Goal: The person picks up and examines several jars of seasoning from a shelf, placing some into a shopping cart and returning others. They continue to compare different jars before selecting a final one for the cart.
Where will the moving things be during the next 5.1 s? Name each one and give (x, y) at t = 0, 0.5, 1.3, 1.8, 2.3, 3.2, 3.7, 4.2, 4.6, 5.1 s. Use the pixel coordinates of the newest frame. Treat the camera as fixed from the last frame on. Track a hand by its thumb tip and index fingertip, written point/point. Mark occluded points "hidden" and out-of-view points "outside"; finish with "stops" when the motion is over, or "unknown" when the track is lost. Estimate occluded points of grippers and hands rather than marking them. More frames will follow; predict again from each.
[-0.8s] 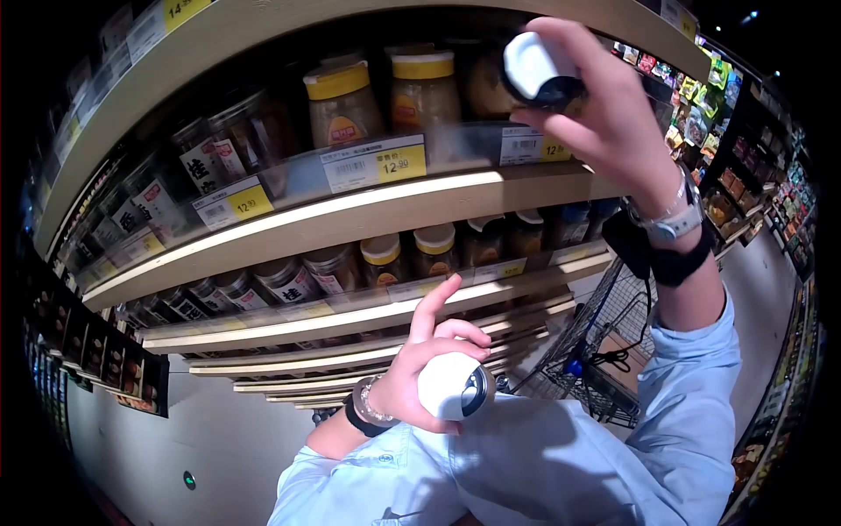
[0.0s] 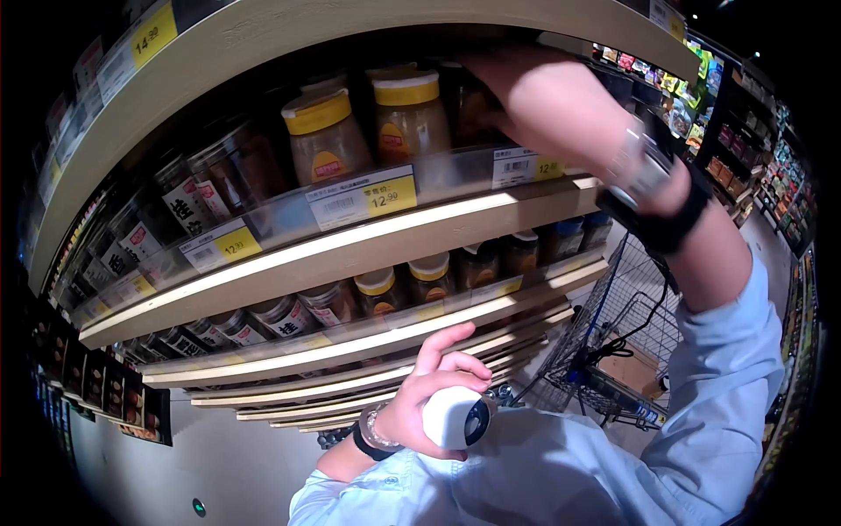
seasoning jar with black and white lid: (457, 418) (523, 391) (552, 376) (571, 389) (567, 380) (502, 259) (558, 121) (514, 99) (494, 111) (486, 113)
tan seasoning jar with black and white lid: hidden hidden hidden (655, 389) (653, 391) (652, 388) (651, 390) (649, 391) (649, 390) (655, 372)
left hand: (465, 454)/(484, 383) (520, 428)/(553, 362) (572, 403)/(579, 351) (588, 412)/(597, 366) (573, 409)/(584, 354) (572, 287)/(469, 171) (585, 177)/(591, 73) (545, 123)/(517, 39) (517, 120)/(489, 57) (703, 462)/(682, 454)
right hand: (497, 109)/(471, 60) (687, 358)/(697, 331) (671, 375)/(677, 370) (652, 386)/(661, 371) (652, 384)/(658, 375) (650, 382)/(656, 379) (651, 378)/(654, 381) (640, 389)/(652, 377) (644, 383)/(654, 376) (659, 367)/(669, 356)

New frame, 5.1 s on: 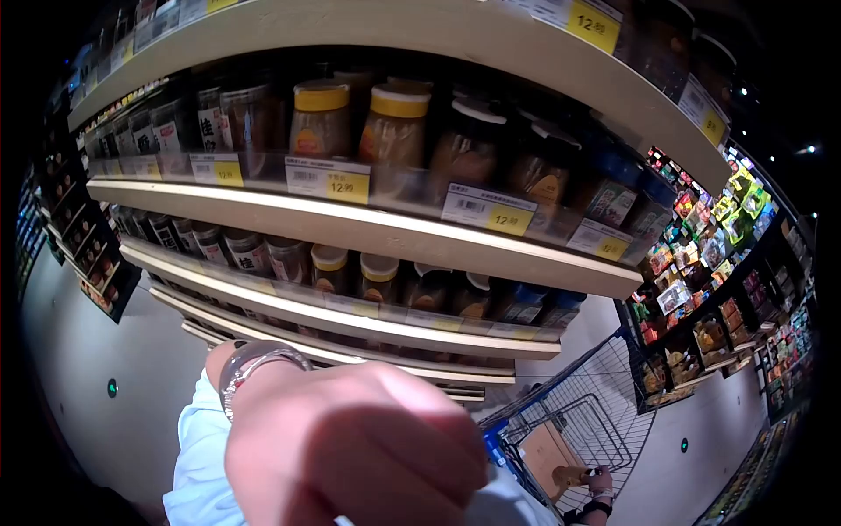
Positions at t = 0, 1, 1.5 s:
tan seasoning jar with black and white lid: (574, 476) (611, 432) (543, 421)
left hand: outside outside/(190, 522) (389, 142)/(380, 96)
right hand: (580, 474)/(595, 468) (629, 425)/(645, 411) (551, 426)/(573, 402)

